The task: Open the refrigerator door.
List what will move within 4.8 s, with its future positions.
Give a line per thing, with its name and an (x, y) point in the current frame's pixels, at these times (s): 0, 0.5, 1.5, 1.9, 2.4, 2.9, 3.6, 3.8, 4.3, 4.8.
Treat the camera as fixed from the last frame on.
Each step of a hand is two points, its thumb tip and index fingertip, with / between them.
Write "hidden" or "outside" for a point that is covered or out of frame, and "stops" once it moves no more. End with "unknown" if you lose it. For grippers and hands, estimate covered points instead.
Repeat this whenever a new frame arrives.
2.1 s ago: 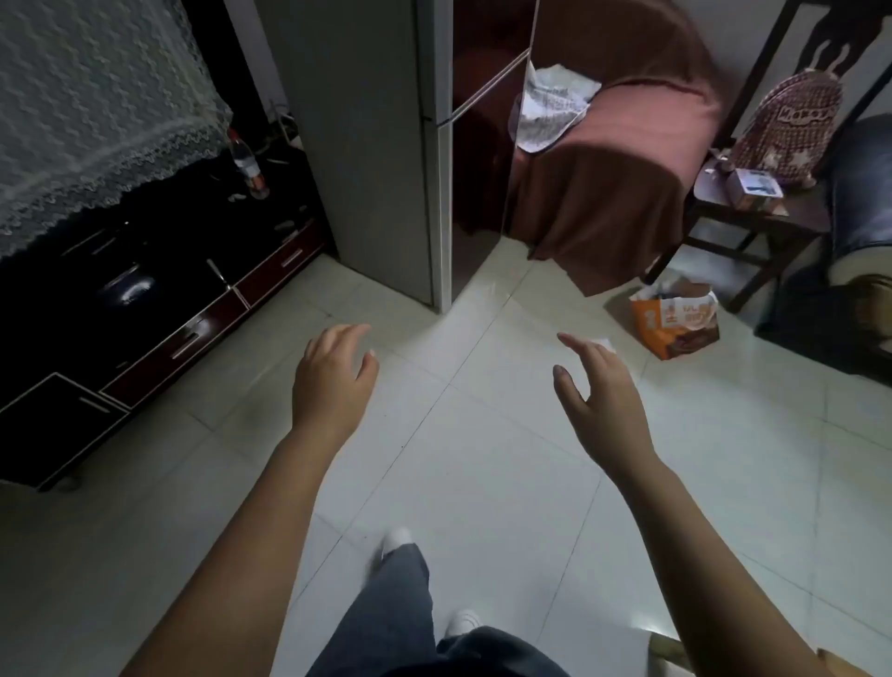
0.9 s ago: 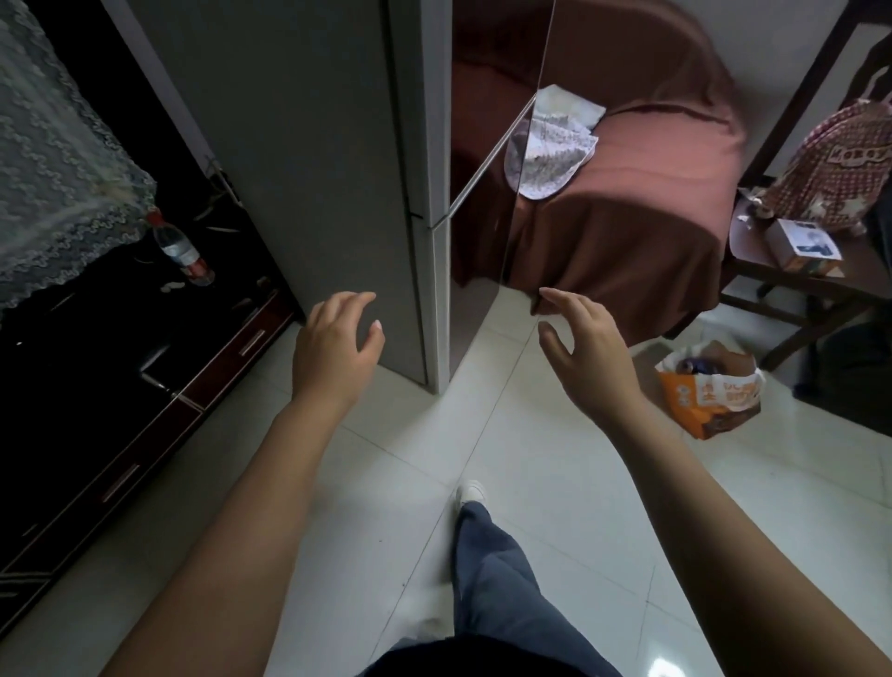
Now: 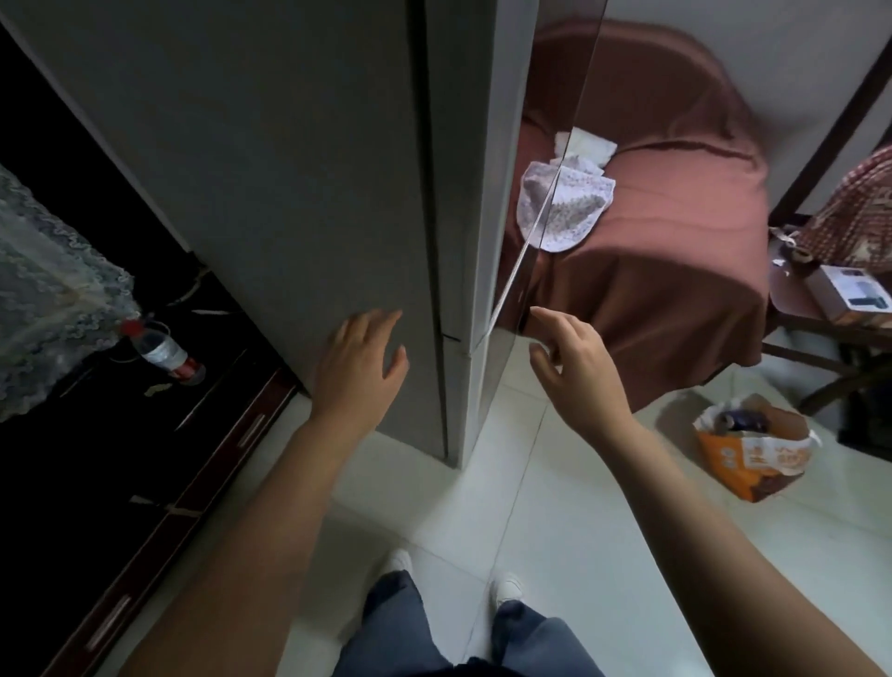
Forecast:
upper refrigerator door: (523, 140) (523, 140) outside outside outside outside outside outside outside outside
left hand: (398, 348)/(391, 315) (367, 286)/(374, 245) (375, 48)/outside (379, 54)/outside (379, 48)/outside (381, 59)/outside (475, 75)/outside (553, 50)/outside (717, 3)/outside outside
right hand: (536, 348)/(534, 310) (491, 322)/(512, 283) (451, 89)/outside (464, 89)/outside (463, 94)/outside (464, 93)/outside (714, 114)/(791, 13) (760, 120)/(850, 20) outside outside

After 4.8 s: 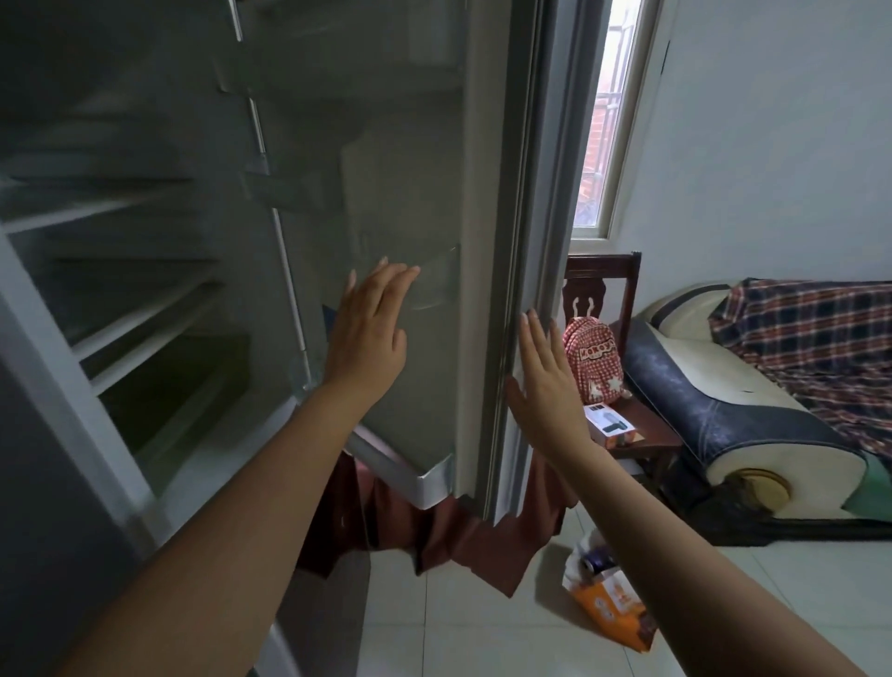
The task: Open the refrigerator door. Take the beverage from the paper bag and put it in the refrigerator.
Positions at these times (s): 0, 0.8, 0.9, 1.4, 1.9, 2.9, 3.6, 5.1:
upper refrigerator door: (411, 230) (401, 216) (403, 219) (380, 218) (440, 352) stops
left hand: (381, 326)/(406, 266) (517, 273)/(526, 233) (522, 269)/(531, 231) (532, 260)/(536, 225) (572, 273)/(571, 244) (636, 400)/(633, 386) (596, 490)/(594, 480) (604, 582)/(600, 580)
right hand: (508, 368)/(525, 311) (553, 306)/(573, 268) (552, 311)/(569, 268) (555, 299)/(563, 263) (626, 311)/(625, 284) (718, 411)/(713, 395) (662, 508)/(661, 498) (627, 583)/(626, 581)

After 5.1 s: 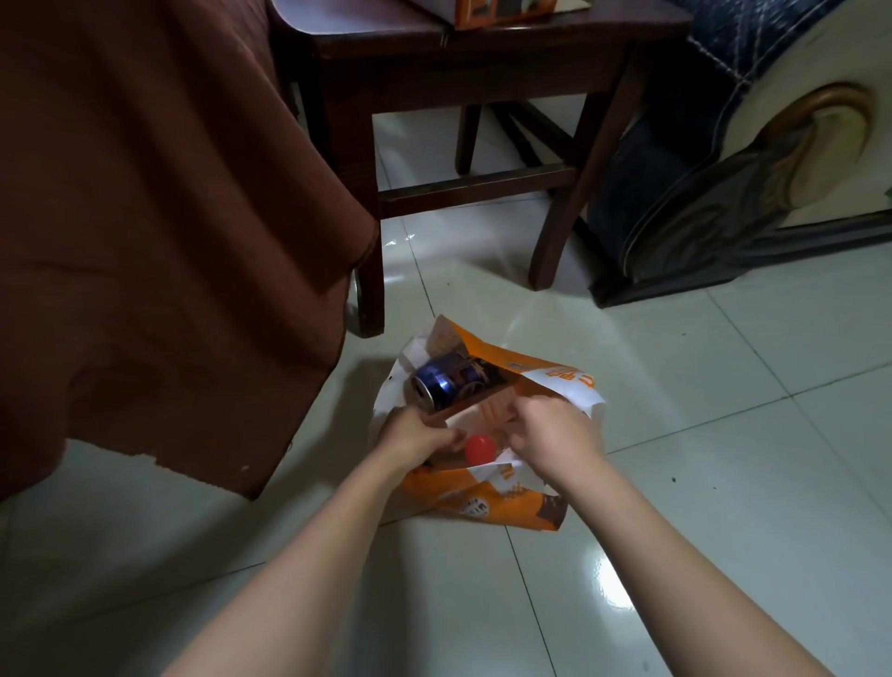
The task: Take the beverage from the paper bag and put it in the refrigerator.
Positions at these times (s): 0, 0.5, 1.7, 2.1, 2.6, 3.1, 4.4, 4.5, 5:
pink and white drink carton: (471, 416) (432, 418) (361, 332) hidden hidden hidden hidden hidden hidden
red-capped water bottle: (479, 449) (478, 449) (581, 318) hidden hidden hidden hidden hidden hidden
left hand: (465, 434)/(455, 430) (401, 412)/(394, 409) (333, 334)/(273, 249) unknown
right hand: (520, 429)/(518, 420) (489, 441)/(481, 420) (559, 263)/(596, 242) unknown

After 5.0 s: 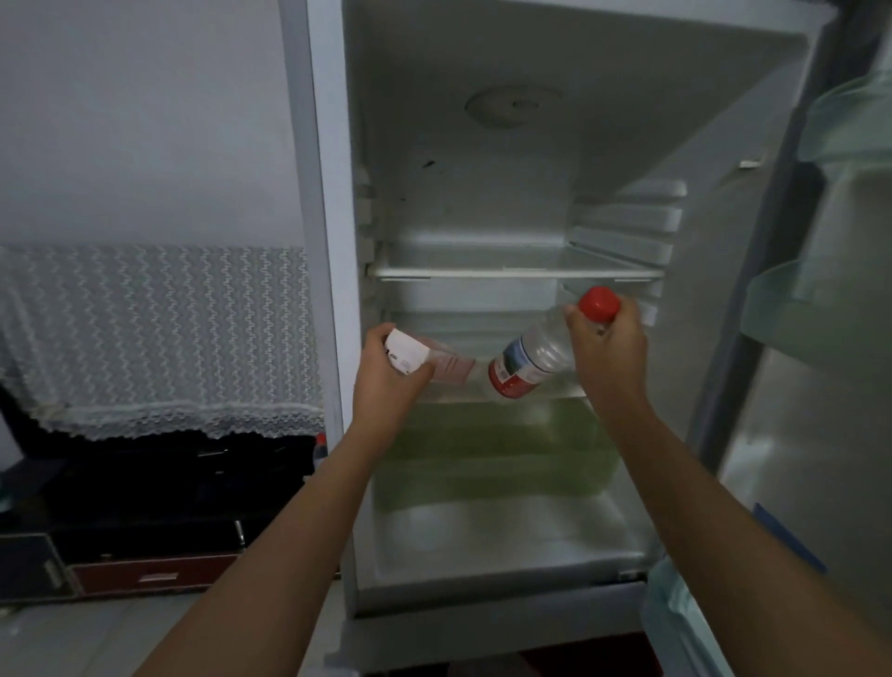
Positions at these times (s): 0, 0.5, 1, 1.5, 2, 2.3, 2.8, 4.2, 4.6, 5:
pink and white drink carton: (429, 359) (433, 348) (448, 343) (470, 315) (464, 312) (466, 312) (464, 311) (477, 326) (462, 313) (451, 210)
red-capped water bottle: (544, 350) (544, 316) (551, 327) (542, 323) (544, 311) (546, 309) (558, 306) (420, 309) stops
left hand: (432, 363)/(397, 324) (437, 353)/(401, 318) (452, 346)/(415, 315) (475, 320)/(447, 300) (472, 310)/(443, 300) (474, 316)/(443, 300) (474, 316)/(441, 299) (478, 329)/(452, 303) (459, 300)/(425, 267) (457, 197)/(404, 162)
right hand: (573, 304)/(584, 301) (570, 282)/(583, 280) (576, 319)/(599, 321) (561, 338)/(583, 323) (558, 321)/(575, 310) (558, 317)/(577, 311) (575, 313)/(587, 305) (568, 337)/(576, 311) (553, 324)/(561, 298) (537, 283)/(543, 260)

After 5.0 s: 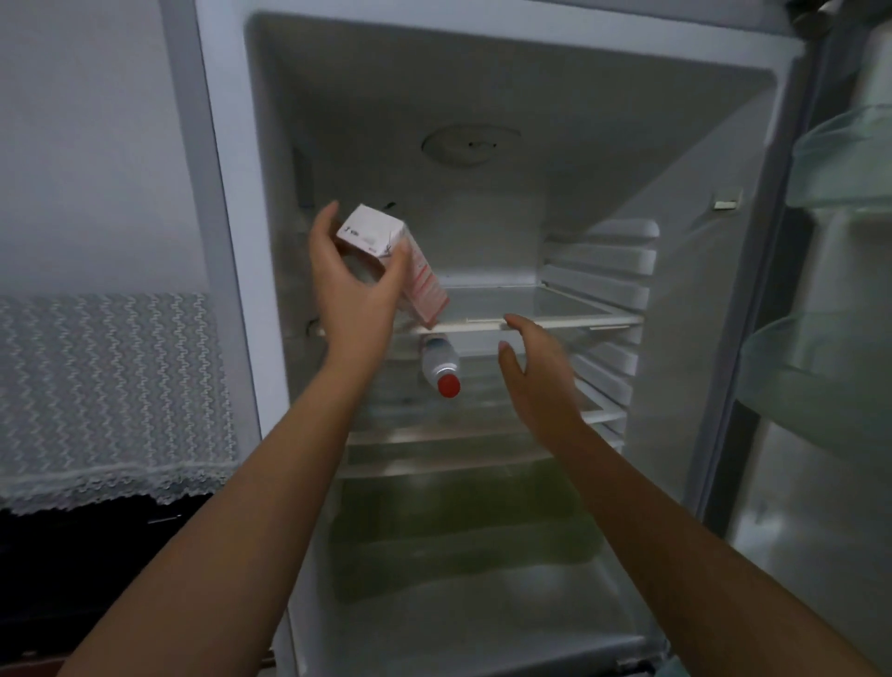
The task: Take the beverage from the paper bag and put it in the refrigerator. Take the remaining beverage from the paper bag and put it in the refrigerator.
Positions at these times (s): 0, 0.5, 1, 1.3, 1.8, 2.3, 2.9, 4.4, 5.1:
left hand: (402, 249)/(339, 209) (406, 220)/(354, 201) (424, 247)/(361, 218) (416, 250)/(357, 217) (418, 251)/(358, 220) (394, 255)/(337, 222) (422, 359)/(412, 328) unknown
right hand: (502, 339)/(508, 311) (456, 311)/(457, 285) (451, 307)/(459, 310) (451, 307)/(458, 309) (452, 304)/(460, 289) (451, 304)/(457, 292) (506, 363)/(506, 334) unknown

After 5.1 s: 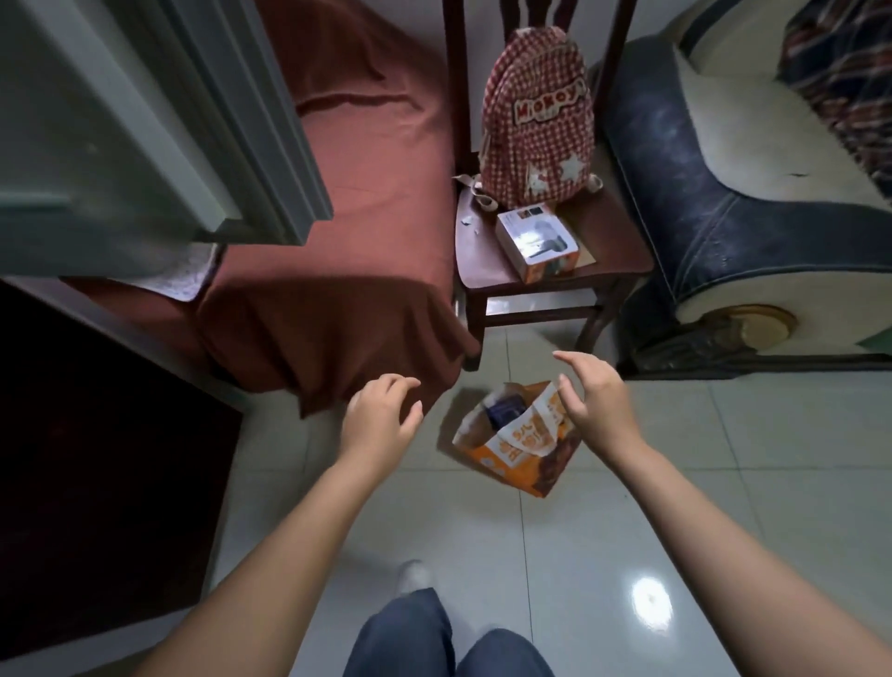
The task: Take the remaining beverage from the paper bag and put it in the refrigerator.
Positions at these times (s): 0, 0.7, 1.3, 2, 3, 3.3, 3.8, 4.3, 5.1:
blue drink can: (506, 412) (506, 412) (506, 412) (475, 404) (441, 418) (442, 419) (444, 412) (454, 392) (373, 405)
green-capped water bottle: hidden hidden hidden (479, 448) (479, 448) (480, 446) (493, 427) (499, 418) (513, 467)
left hand: (419, 401)/(413, 385) (475, 410)/(477, 395) (502, 423)/(499, 399) (471, 421)/(463, 400) (438, 432)/(427, 409) (440, 433)/(430, 413) (443, 426)/(432, 405) (460, 404)/(439, 386) (391, 437)/(343, 389)
right hand: (562, 376)/(556, 352) (507, 407)/(507, 399) (521, 436)/(522, 427) (511, 427)/(511, 419) (483, 437)/(483, 428) (487, 437)/(484, 421) (508, 430)/(502, 410) (500, 407)/(511, 400) (503, 402)/(513, 374)

